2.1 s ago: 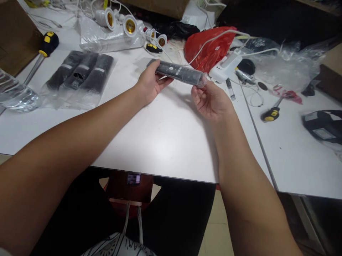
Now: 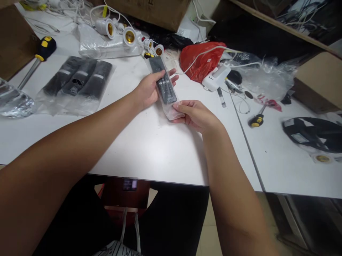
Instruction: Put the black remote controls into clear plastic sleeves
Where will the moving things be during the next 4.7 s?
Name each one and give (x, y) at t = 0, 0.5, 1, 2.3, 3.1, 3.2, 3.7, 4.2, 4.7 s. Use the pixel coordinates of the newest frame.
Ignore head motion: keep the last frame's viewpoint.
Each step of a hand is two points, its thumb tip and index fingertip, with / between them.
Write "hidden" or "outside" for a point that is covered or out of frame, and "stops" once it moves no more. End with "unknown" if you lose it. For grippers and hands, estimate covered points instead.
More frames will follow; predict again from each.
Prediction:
black remote control: (162, 80) (158, 75) (160, 76) (163, 77) (162, 82) (162, 85) (125, 73) (123, 77) (117, 80)
clear plastic sleeve: (165, 88) (162, 85) (163, 85) (165, 83) (164, 90) (163, 91) (116, 95) (117, 95) (114, 90)
left hand: (164, 71)/(169, 65) (158, 67)/(163, 59) (161, 67)/(167, 60) (156, 59)/(166, 60) (162, 62)/(169, 67) (162, 69)/(167, 68) (134, 84)/(123, 58) (144, 78)/(127, 66) (140, 77)/(122, 58)
right hand: (170, 106)/(174, 109) (177, 105)/(181, 110) (175, 101)/(179, 105) (167, 107)/(169, 108) (162, 102)/(167, 111) (162, 100)/(165, 111) (170, 99)/(165, 103) stops

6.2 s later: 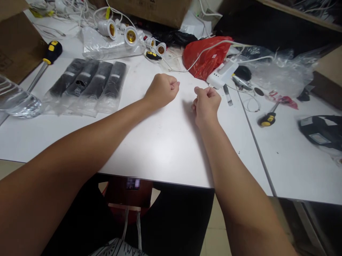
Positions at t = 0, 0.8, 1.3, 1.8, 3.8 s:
left hand: (181, 84)/(169, 91) (185, 94)/(179, 97) (209, 76)/(217, 82) (211, 137)/(220, 109) (211, 115)/(211, 88)
right hand: (198, 80)/(197, 96) (192, 76)/(185, 82) (189, 86)/(191, 83) (193, 85)/(198, 86) (197, 73)/(187, 89)

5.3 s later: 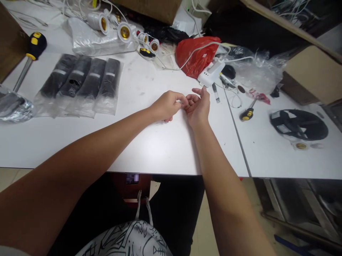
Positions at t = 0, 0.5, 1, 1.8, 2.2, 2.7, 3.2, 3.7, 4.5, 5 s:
black remote control: (110, 78) (110, 78) (114, 77) (131, 89) (155, 91) (157, 100) (154, 98) (155, 100) (158, 101) (155, 101)
clear plastic sleeve: (108, 87) (108, 87) (115, 89) (127, 98) (150, 101) (160, 111) (159, 106) (160, 107) (160, 104) (153, 96)
left hand: (182, 105)/(187, 107) (165, 90)/(170, 90) (138, 83)/(120, 67) (141, 95)/(130, 71) (159, 99)/(153, 78) (154, 68)/(149, 86) (143, 64)/(141, 82) (144, 69)/(144, 80) (145, 66)/(150, 78) unknown
right hand: (206, 84)/(195, 91) (196, 85)/(192, 92) (180, 90)/(181, 91) (157, 89)/(160, 93) (156, 82)/(154, 92) (153, 86)/(148, 94) (154, 90)/(147, 99) (154, 96)/(149, 101) (154, 95)/(151, 98) (153, 96)/(150, 104)

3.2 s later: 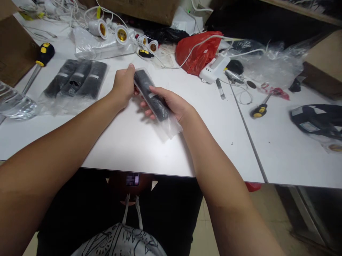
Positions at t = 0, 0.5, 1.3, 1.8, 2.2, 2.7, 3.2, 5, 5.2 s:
black remote control: (151, 95) (151, 97) (155, 99) (151, 97) (153, 95) (150, 92) (148, 87) (192, 83) (198, 87)
clear plastic sleeve: (156, 102) (156, 103) (156, 101) (148, 92) (149, 89) (144, 84) (134, 69) (124, 86) (128, 91)
left hand: (137, 61)/(136, 80) (139, 67)/(139, 77) (141, 64)/(145, 75) unknown
right hand: (147, 86)/(141, 95) (147, 91)/(145, 98) (148, 91)/(146, 95) (147, 93)/(145, 101) (148, 90)/(145, 94) (147, 90)/(145, 94) (146, 93)/(148, 94) (185, 93)/(193, 90) (191, 93)/(200, 91)

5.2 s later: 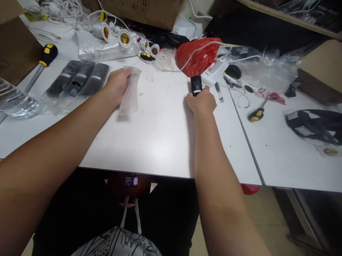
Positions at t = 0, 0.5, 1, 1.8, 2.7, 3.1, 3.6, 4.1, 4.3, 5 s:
black remote control: (197, 90) (201, 93) (203, 94) (209, 102) stops
clear plastic sleeve: (130, 92) (130, 93) (131, 94) (130, 93) (153, 115) (150, 113) (150, 113) (147, 104) stops
left hand: (137, 71)/(135, 71) (138, 72)/(136, 72) (139, 74)/(138, 72) (144, 63)/(140, 72) (153, 89)/(152, 81) (157, 99)/(157, 86) (148, 74)/(146, 76) (144, 77)/(144, 75) (137, 74)/(130, 67) (130, 75)/(115, 63)
right hand: (190, 96)/(200, 94) (196, 96)/(206, 95) (198, 97)/(209, 95) (205, 100)/(213, 99) (167, 89)/(172, 100) (148, 113)/(152, 127) (171, 88)/(172, 96) (170, 88)/(171, 92) (171, 86)/(173, 89) unknown

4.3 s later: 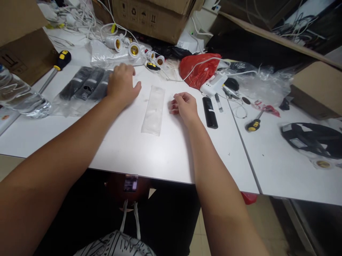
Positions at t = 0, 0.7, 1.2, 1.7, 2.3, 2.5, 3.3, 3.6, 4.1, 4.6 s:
black remote control: (102, 86) (102, 86) (104, 85) (116, 89) (120, 90) (122, 91) (144, 96) (154, 99) (161, 98) (164, 100)
clear plastic sleeve: (98, 93) (98, 93) (100, 92) (113, 94) (116, 95) (118, 96) (144, 105) (157, 109) (165, 106) (167, 106)
left hand: (144, 82)/(138, 76) (138, 83)/(124, 71) (140, 86)/(122, 72) (139, 91)/(125, 84) (135, 94)/(123, 75) (139, 94)/(127, 75) unknown

